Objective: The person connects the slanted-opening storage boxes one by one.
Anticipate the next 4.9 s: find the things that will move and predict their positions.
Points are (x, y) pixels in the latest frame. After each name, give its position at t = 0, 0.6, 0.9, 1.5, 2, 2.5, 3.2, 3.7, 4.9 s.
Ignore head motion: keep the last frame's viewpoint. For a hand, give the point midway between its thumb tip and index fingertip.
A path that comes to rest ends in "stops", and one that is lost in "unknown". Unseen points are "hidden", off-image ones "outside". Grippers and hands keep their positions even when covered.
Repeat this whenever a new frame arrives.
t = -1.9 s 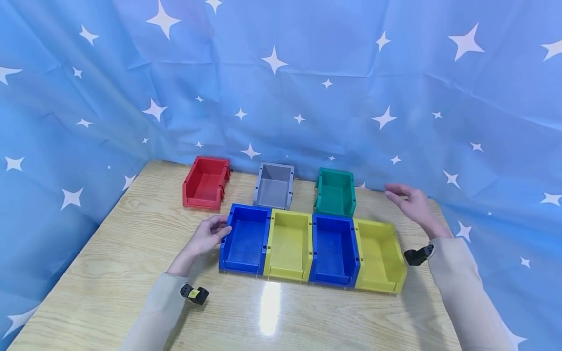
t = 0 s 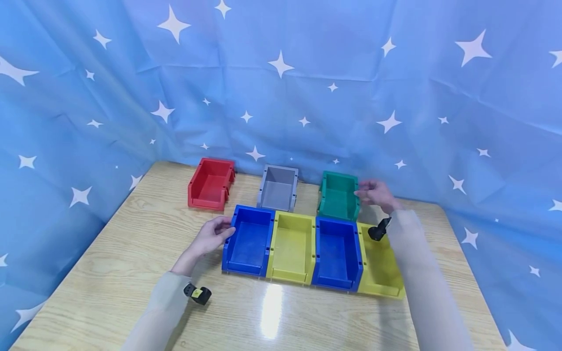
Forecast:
green storage bin: (339, 196) (339, 196) (338, 196) (347, 193) (369, 190) (396, 197) (423, 226) (428, 248) (416, 261)
connected row of blue and yellow bins: (315, 251) (315, 251) (315, 251) (315, 251) (315, 251) (314, 251) (305, 250) (298, 248) (290, 246)
left hand: (240, 226) (240, 226) (240, 226) (240, 226) (240, 226) (240, 226) (231, 223) (224, 222) (217, 217)
right hand: (364, 189) (363, 192) (363, 193) (373, 189) (397, 181) (426, 187) (455, 216) (462, 240) (449, 252)

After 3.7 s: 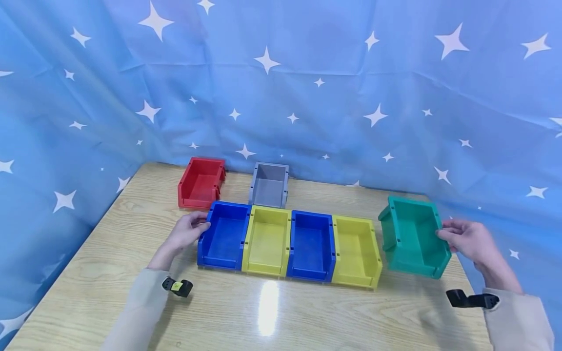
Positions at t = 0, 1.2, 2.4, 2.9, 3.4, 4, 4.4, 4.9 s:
green storage bin: (415, 237) (405, 250) (398, 251) (400, 250) (399, 251) (398, 252) (391, 250) (390, 251)
connected row of blue and yellow bins: (290, 244) (282, 242) (281, 241) (282, 242) (281, 242) (281, 242) (275, 241) (275, 241)
left hand: (216, 220) (208, 216) (208, 216) (208, 216) (207, 216) (206, 215) (201, 217) (201, 219)
right hand: (447, 228) (435, 240) (422, 222) (371, 218) (364, 222) (360, 224) (353, 224) (354, 224)

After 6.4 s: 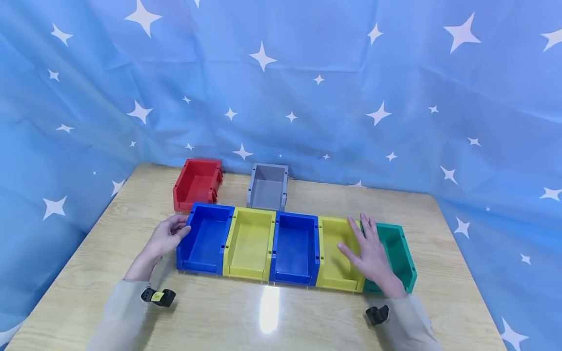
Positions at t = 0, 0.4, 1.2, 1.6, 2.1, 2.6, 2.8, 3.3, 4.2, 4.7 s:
gray storage bin: (268, 187) (268, 187) (268, 187) (268, 187) (268, 187) (267, 188) (267, 188) (267, 187) (281, 184) (305, 178)
right hand: (351, 232) (353, 233) (348, 193) (331, 185) (305, 179) (289, 180) (290, 181) (290, 180) (305, 174) (331, 167)

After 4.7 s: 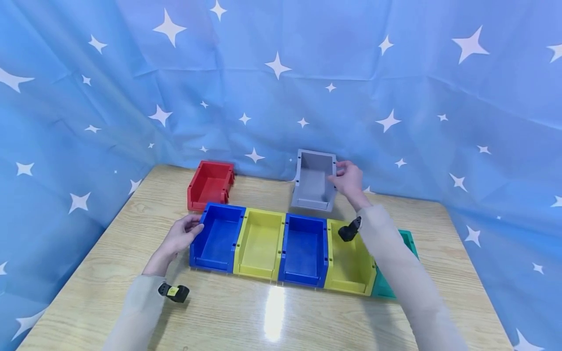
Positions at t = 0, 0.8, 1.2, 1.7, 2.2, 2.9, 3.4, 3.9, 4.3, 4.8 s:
green storage bin: (395, 264) (395, 264) (392, 263) (384, 261) (379, 261) stops
gray storage bin: (314, 181) (379, 196) (422, 218) (441, 240) (442, 255) (439, 259) stops
connected row of blue and yellow bins: (283, 248) (283, 248) (277, 247) (270, 245) stops
left hand: (209, 221) (209, 221) (204, 221) (196, 220) stops
right hand: (340, 171) (410, 186) (456, 209) (476, 233) (475, 246) (470, 246) (469, 246) (471, 245) (468, 247) (468, 250)

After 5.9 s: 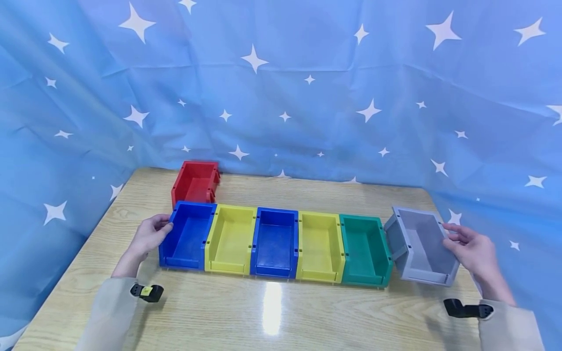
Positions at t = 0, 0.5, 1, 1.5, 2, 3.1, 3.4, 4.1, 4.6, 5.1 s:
green storage bin: (366, 251) (366, 251) (366, 251) (366, 251) (366, 251) (347, 248) stops
gray storage bin: (421, 246) (421, 246) (421, 246) (420, 245) (421, 245) (404, 243) (401, 244) stops
connected row of blue and yellow bins: (255, 242) (254, 241) (254, 241) (255, 241) (254, 241) (236, 241) stops
left hand: (177, 221) (178, 221) (177, 221) (178, 221) (177, 221) (159, 222) stops
right hand: (449, 233) (450, 233) (450, 233) (448, 233) (450, 232) (436, 231) (431, 231) (429, 232) (430, 230) (426, 224)

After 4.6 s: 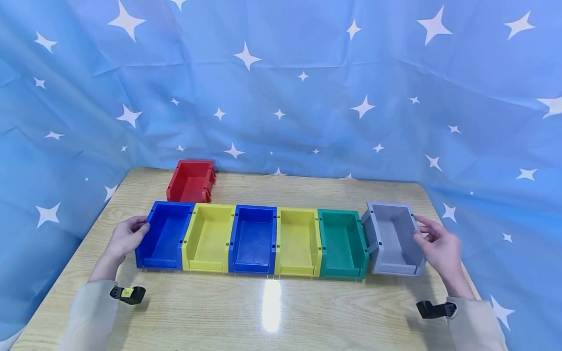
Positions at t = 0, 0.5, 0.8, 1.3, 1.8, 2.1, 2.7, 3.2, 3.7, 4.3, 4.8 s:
right hand: (424, 225) (420, 219) (371, 217) (354, 224) (348, 229) (352, 223) (367, 198) (347, 176) (306, 163) (256, 160) (217, 167)

